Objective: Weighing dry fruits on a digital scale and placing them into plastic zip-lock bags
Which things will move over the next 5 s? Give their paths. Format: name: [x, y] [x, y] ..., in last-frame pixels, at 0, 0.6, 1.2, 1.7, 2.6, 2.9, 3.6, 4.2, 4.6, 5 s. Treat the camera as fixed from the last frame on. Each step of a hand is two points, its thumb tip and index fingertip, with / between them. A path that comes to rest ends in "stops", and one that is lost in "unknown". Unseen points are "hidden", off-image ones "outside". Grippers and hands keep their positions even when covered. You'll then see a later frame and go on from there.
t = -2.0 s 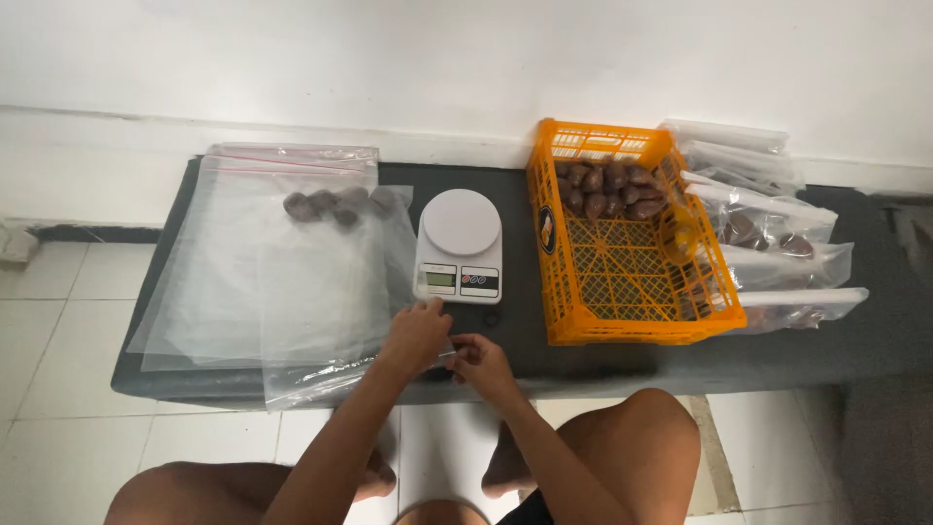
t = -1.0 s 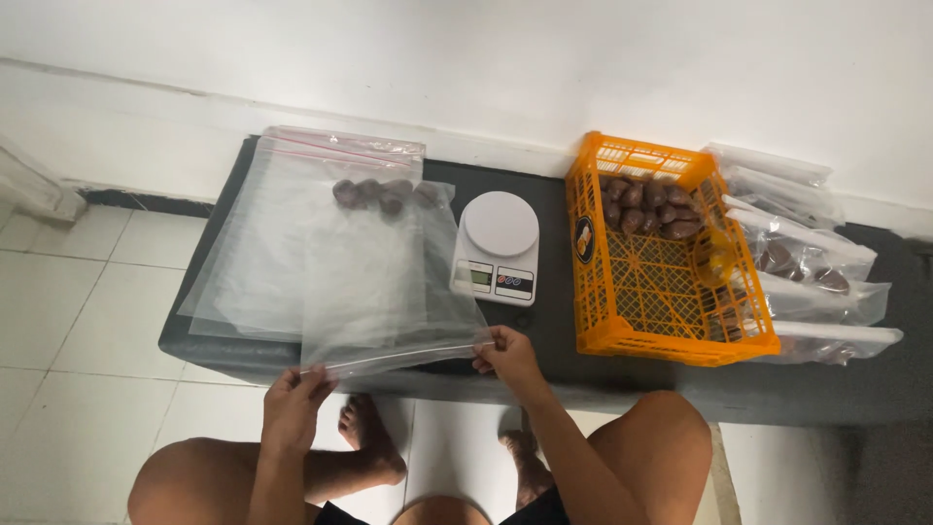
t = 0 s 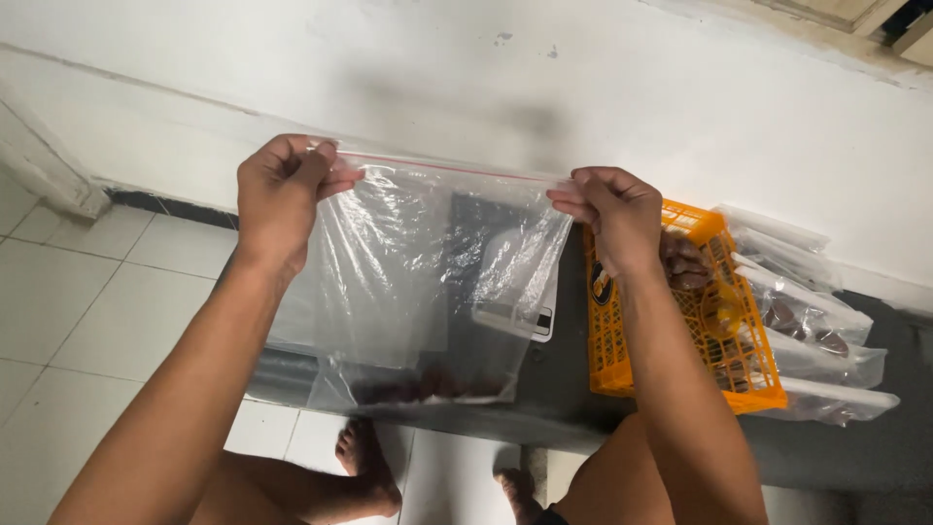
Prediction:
clear zip-lock bag of brown fruits: [434, 277] [408, 267] [417, 273] [413, 264] [409, 279] [410, 272] stops
left hand: [329, 147]/[335, 149] [313, 366]/[306, 351] [414, 266]/[416, 249] [418, 257]/[401, 226] [409, 253]/[403, 223] [406, 249]/[378, 223] [385, 348]/[371, 299] [406, 412]/[408, 362] [367, 410]/[328, 351] [338, 404]/[327, 347]
right hand: [583, 177]/[575, 175] [490, 360]/[496, 356] [444, 266]/[444, 254] [417, 247]/[429, 216] [420, 247]/[422, 227] [420, 252]/[435, 231] [423, 404]/[413, 360] [419, 416]/[408, 368] [462, 399]/[449, 370] [479, 373]/[473, 358]

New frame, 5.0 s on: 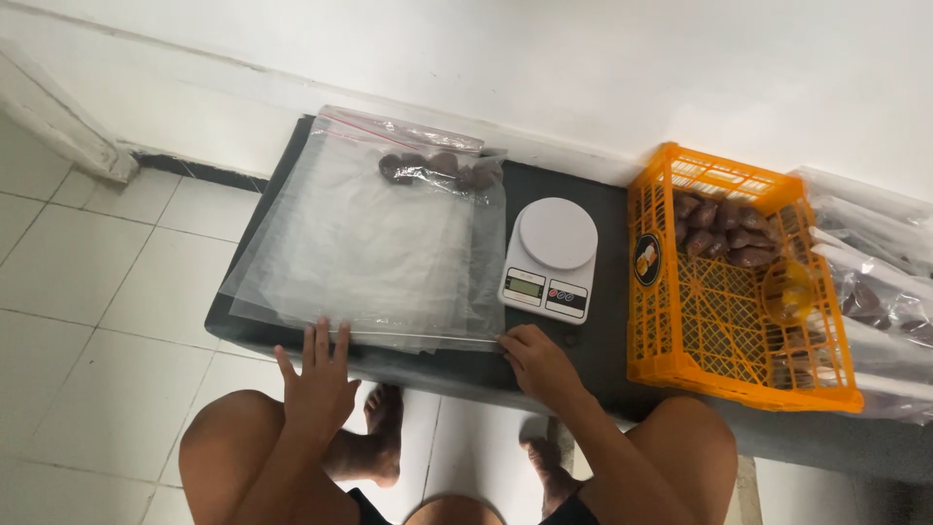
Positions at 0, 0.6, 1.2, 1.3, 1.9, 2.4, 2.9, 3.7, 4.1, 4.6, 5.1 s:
left hand: [358, 381]/[344, 325] [399, 339]/[407, 328] [379, 316]/[381, 308] [373, 323]/[376, 317] [360, 327]/[367, 318] [353, 310]/[351, 302] [344, 317]/[353, 307] [396, 309]/[406, 298] [396, 299]/[399, 294] [395, 312]/[393, 299] [389, 315]/[395, 304]
right hand: [504, 354]/[497, 338] [514, 327]/[510, 332] [501, 323]/[504, 313] [497, 325]/[496, 322] [497, 321]/[492, 322] [495, 315]/[491, 317] [492, 312]/[492, 316] [483, 319]/[470, 307] [481, 323]/[461, 311] [479, 325]/[459, 308] [474, 325]/[460, 316]

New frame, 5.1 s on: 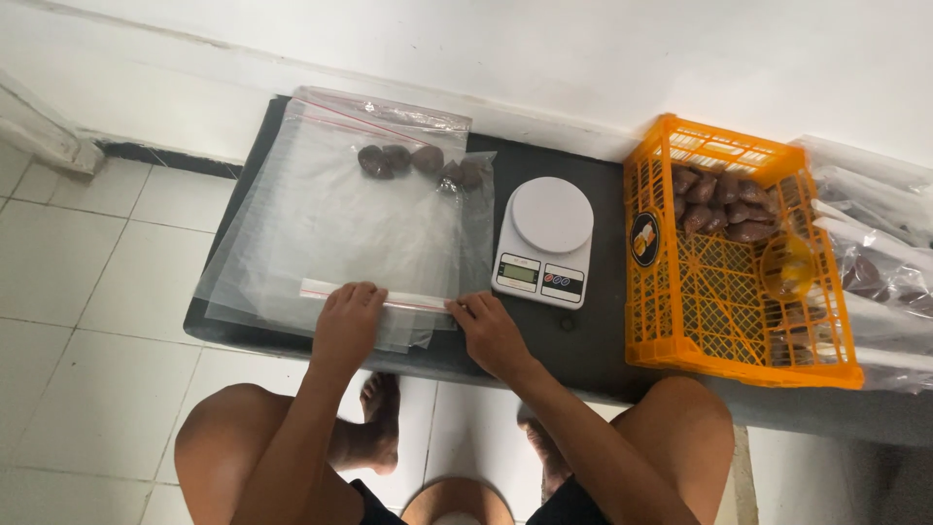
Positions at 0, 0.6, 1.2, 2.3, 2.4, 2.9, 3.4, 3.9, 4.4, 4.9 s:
clear zip-lock bag of brown fruits: [407, 226] [407, 227] [406, 225] [411, 225] [410, 231] [406, 243] [407, 247] [404, 256] stops
left hand: [375, 307]/[381, 296] [355, 287]/[347, 279] [324, 298]/[328, 281] [329, 286]/[335, 277] [331, 289]/[334, 282] [330, 296]/[326, 289] [320, 298]/[319, 281] [315, 298]/[315, 293] [305, 298]/[311, 292] [298, 283]/[300, 280]
right hand: [464, 316]/[449, 308] [470, 299]/[459, 301] [475, 303]/[458, 296] [484, 291]/[470, 289] [483, 292]/[472, 291] [466, 305]/[464, 302] [475, 294]/[466, 293] [449, 311]/[469, 308] [487, 306]/[468, 301] [489, 296]/[479, 289]

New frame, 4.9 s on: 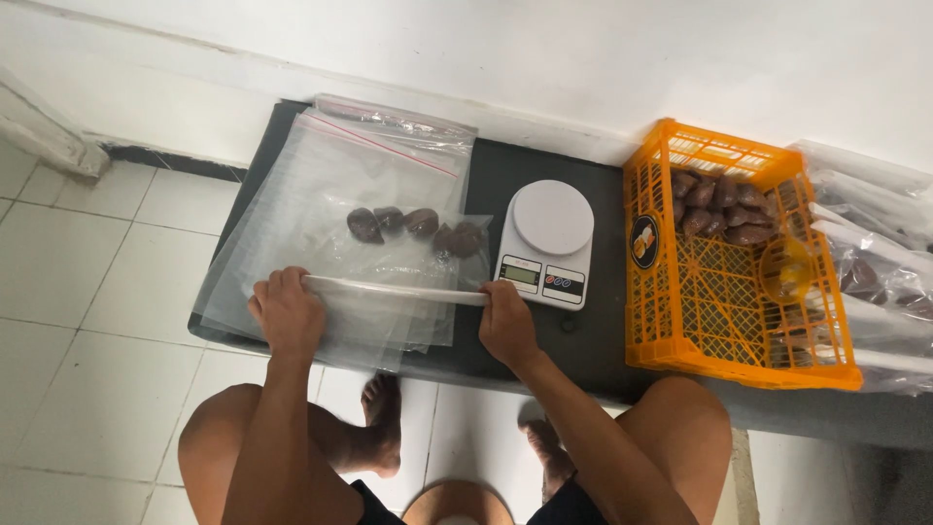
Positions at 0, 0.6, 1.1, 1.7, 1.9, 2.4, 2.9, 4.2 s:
clear zip-lock bag of brown fruits: [404, 254] [407, 254] [405, 266] [407, 265] [407, 257] [408, 248] [398, 240] outside
left hand: [301, 285]/[304, 281] [319, 294]/[325, 283] [316, 291]/[320, 282] [315, 288]/[317, 280] [320, 284]/[325, 273] [335, 285]/[332, 260] [341, 275]/[328, 246] [840, 318]/[824, 295]
right hand: [491, 297]/[481, 290] [488, 302]/[473, 293] [484, 303]/[476, 304] [487, 296]/[477, 296] [479, 295]/[475, 280] [475, 296]/[463, 268] [425, 253]/[419, 242] [921, 340]/[918, 318]

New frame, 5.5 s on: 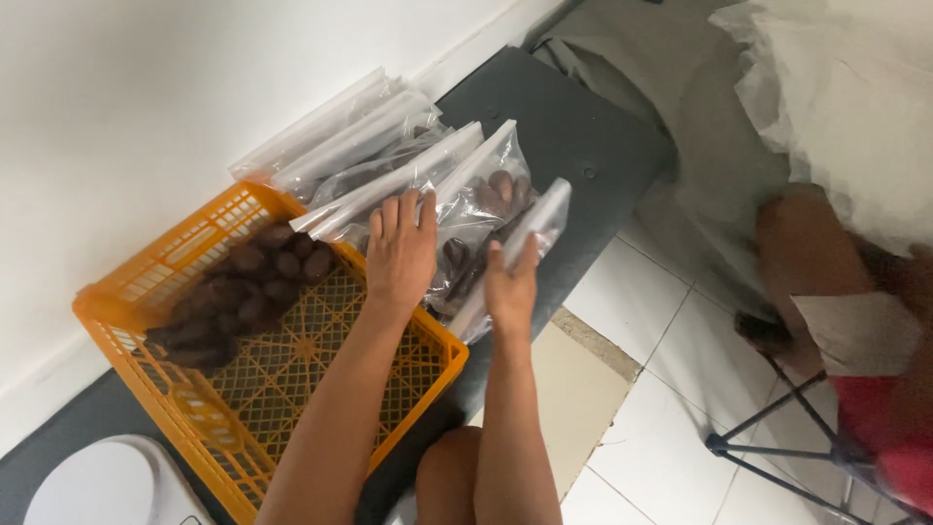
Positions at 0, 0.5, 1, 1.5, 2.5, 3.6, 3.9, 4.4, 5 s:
clear zip-lock bag of brown fruits: [459, 211] [456, 193] [458, 189] [463, 194] [488, 198] stops
rolled zip-lock bag of brown fruits: [513, 258] [508, 238] [509, 244] [516, 241] [540, 239] stops
teardrop-shaped brown fruit: hidden hidden hidden hidden hidden hidden [281, 328] [124, 450] outside
left hand: [432, 226]/[428, 194] [462, 242]/[467, 219] [464, 254]/[454, 205] [455, 248]/[458, 208] outside outside outside outside outside
right hand: [482, 244]/[525, 235] [459, 234]/[500, 211] [498, 250]/[514, 223] [469, 244]/[512, 211] [373, 295]/[403, 244] [276, 355]/[263, 301] [283, 357]/[291, 325] [98, 474]/[143, 432] outside/[118, 513]

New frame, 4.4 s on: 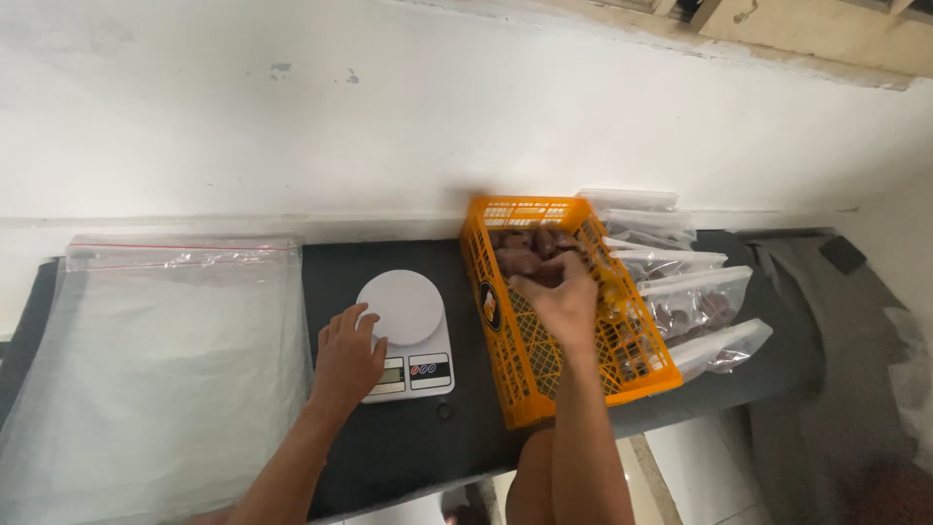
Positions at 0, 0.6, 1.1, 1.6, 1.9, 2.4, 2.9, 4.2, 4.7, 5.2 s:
teardrop-shaped brown fruit: [545, 273] [413, 313] [395, 295] stops
rounded brown fruit: hidden hidden hidden hidden hidden [546, 269] [550, 269] [423, 284] stops
dark brown fruit: hidden hidden hidden hidden hidden hidden hidden hidden [503, 264] [508, 286]
left hand: [383, 340]/[376, 321] [386, 360]/[383, 321] [381, 349]/[375, 315] [377, 364]/[373, 325] [379, 364]/[372, 324] [357, 365]/[370, 327] [362, 358]/[369, 327] [393, 344]/[394, 307] [392, 342]/[385, 308] [388, 347]/[383, 311]
right hand: [517, 275]/[542, 272] [419, 326]/[428, 308] [405, 324]/[410, 311] [536, 272]/[540, 266] [573, 269]/[584, 258] [529, 310]/[526, 270] [538, 270]/[551, 252] [493, 257]/[506, 233] [489, 290]/[495, 242] [501, 301]/[501, 283]

